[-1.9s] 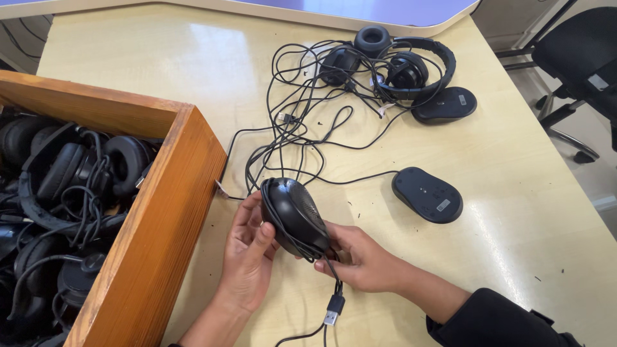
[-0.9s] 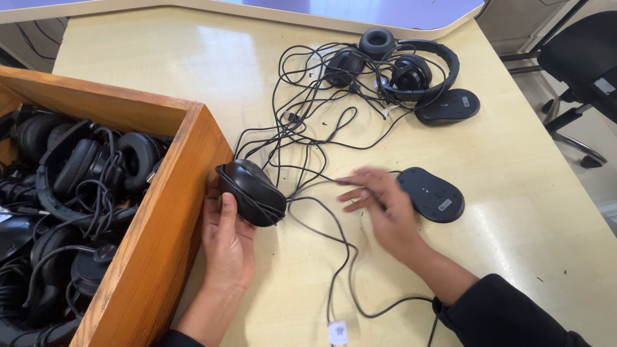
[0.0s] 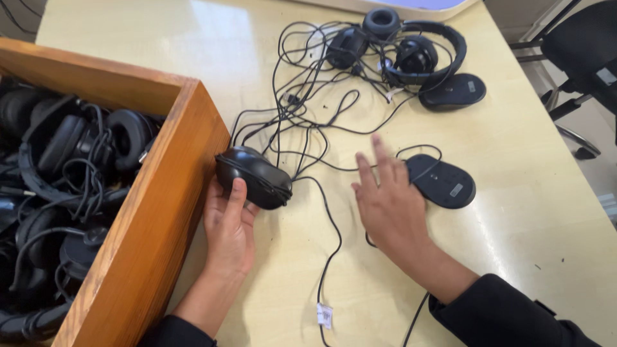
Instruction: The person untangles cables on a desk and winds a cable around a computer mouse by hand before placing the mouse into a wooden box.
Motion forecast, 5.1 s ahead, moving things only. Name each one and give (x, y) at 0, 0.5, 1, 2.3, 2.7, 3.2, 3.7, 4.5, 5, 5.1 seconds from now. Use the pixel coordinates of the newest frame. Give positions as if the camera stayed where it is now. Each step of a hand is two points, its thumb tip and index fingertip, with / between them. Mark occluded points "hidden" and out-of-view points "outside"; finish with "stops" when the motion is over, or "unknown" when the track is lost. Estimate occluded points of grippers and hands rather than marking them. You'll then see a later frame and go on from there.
glossy black wired mouse: (254, 177) (256, 182) (244, 178) (316, 233) (320, 257) (323, 260) (300, 226) (305, 205) (262, 185) (262, 184)
left hand: (238, 183)/(234, 166) (243, 187)/(235, 169) (226, 182)/(224, 169) (330, 268)/(324, 197) (310, 285)/(335, 220) (311, 286)/(339, 224) (288, 247)/(295, 185) (299, 219)/(279, 169) (266, 196)/(226, 168) (263, 195)/(226, 168)
right hand: (355, 187)/(361, 158) (327, 214)/(317, 212) (309, 265)/(300, 254) (334, 242)/(340, 205) (341, 248)/(341, 233) (341, 224)/(350, 216) (332, 231)/(315, 205) (324, 249)/(309, 218) (316, 237)/(309, 220) (320, 232)/(321, 195)

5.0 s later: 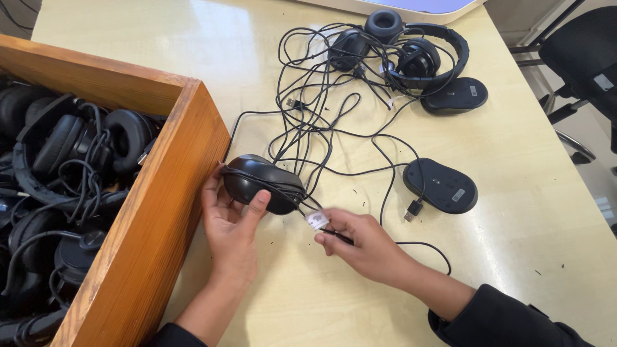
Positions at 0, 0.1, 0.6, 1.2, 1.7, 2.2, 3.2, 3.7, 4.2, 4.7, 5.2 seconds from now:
glossy black wired mouse: (263, 184) (263, 184) (266, 183) (277, 190) (273, 188) (273, 188) (267, 187) (268, 187) (273, 188) (297, 202) (309, 208)
left hand: (267, 196)/(227, 166) (265, 195)/(226, 165) (268, 197)/(229, 164) (279, 208)/(240, 166) (276, 204)/(241, 166) (275, 204)/(242, 167) (268, 195)/(241, 170) (268, 196)/(242, 171) (279, 200)/(243, 164) (308, 228)/(271, 159) (320, 239)/(298, 173)
right hand: (317, 238)/(310, 222) (321, 233)/(323, 196) (324, 220)/(318, 214) (323, 230)/(324, 228) (325, 229)/(325, 224) (327, 225)/(322, 220) (325, 228)/(319, 213) (322, 223)/(322, 214) (317, 231)/(319, 227) (319, 237)/(326, 228) (328, 233)/(340, 224)

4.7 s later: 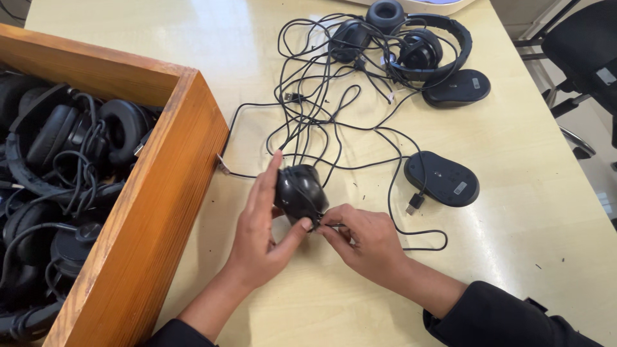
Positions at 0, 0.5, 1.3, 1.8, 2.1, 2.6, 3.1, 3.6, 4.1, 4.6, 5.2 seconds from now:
glossy black wired mouse: (300, 195) (312, 201) (289, 186) (292, 188) (307, 198) (284, 183) (304, 187) (316, 179) (316, 176) (316, 180) (319, 174)
left hand: (310, 222)/(274, 150) (322, 232)/(301, 165) (289, 206)/(264, 154) (294, 215)/(265, 148) (307, 227)/(279, 153) (287, 207)/(260, 150) (311, 218)/(270, 153) (307, 213)/(305, 179) (308, 214)/(311, 187) (300, 207)/(302, 191) (301, 210)/(304, 194)
right hand: (320, 231)/(328, 222) (330, 227)/(342, 218) (331, 239)/(325, 232) (340, 204)/(341, 191) (368, 168)/(372, 169) (391, 210)/(386, 231) (327, 216)/(325, 187) (334, 208)/(336, 178) (333, 208)/(337, 176) (331, 209)/(330, 182) (332, 204)/(334, 181)

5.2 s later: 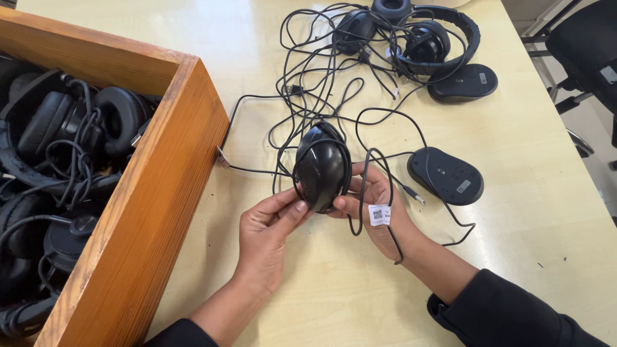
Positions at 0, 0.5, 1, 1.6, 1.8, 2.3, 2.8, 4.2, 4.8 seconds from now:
glossy black wired mouse: (321, 169) (309, 180) (315, 195) (312, 193) (323, 195) (302, 217) (315, 189) (282, 186) (254, 172)
left hand: (302, 205)/(305, 189) (286, 189)/(271, 144) (286, 205)/(303, 161) (283, 194)/(297, 158) (289, 194)/(308, 165) (288, 189)/(300, 172) (319, 210)/(305, 161) (278, 178)/(267, 155) (255, 163)/(232, 144)
right hand: (334, 200)/(336, 176) (328, 218)/(332, 188) (336, 231)/(339, 197) (331, 221)/(330, 162) (333, 221)/(332, 162) (325, 243)/(313, 194) (334, 208)/(333, 159) (329, 222)/(325, 163) (341, 229)/(317, 212)

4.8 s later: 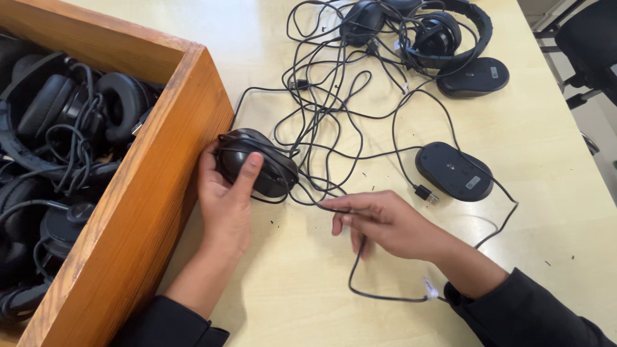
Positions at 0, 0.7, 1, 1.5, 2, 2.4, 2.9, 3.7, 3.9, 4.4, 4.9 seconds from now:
glossy black wired mouse: (256, 164) (259, 159) (288, 166) (263, 169) (258, 158) (255, 155) (339, 213) (288, 161) (277, 155) (256, 150) (272, 162)
left hand: (257, 155)/(234, 135) (287, 176)/(230, 130) (302, 193)/(277, 142) (247, 158)/(246, 128) (253, 161)/(231, 127) (275, 168)/(237, 127) (328, 237)/(327, 173) (282, 186)/(261, 131) (262, 168)/(246, 127) (241, 157)/(222, 121) (278, 175)/(241, 124)
right hand: (344, 224)/(320, 206) (343, 219)/(329, 220) (360, 170)/(340, 135) (390, 158)/(372, 154) (327, 180)/(314, 129) (348, 204)/(345, 204) (345, 191)/(347, 176) (336, 185)/(331, 170) (337, 193)/(334, 182) (348, 245)/(332, 237) (342, 219)/(346, 213)

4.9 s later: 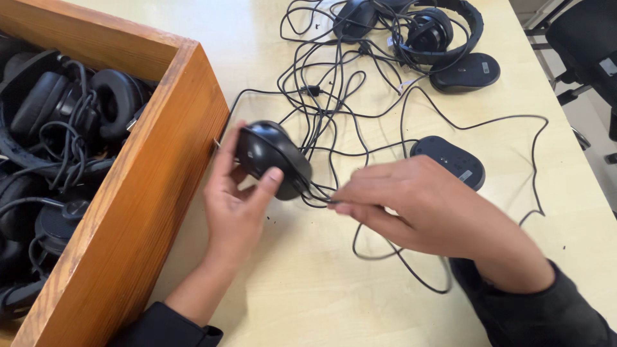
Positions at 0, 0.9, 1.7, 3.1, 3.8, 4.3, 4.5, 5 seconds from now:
glossy black wired mouse: (274, 160) (323, 211) (259, 153) (259, 144) (286, 155) (291, 160) (289, 158) (308, 172)
left hand: (280, 173)/(244, 122) (337, 244)/(328, 176) (258, 169)/(224, 121) (262, 141)/(236, 120) (303, 153)/(260, 112) (314, 162)/(281, 120) (292, 152)/(277, 118) (307, 173)/(308, 130)
right hand: (344, 214)/(347, 208) (347, 182)/(346, 173) (319, 228)/(292, 206) (330, 208)/(304, 178) (351, 222)/(327, 213) (328, 167)/(328, 177) (316, 107)/(300, 124) (337, 113)/(336, 118)

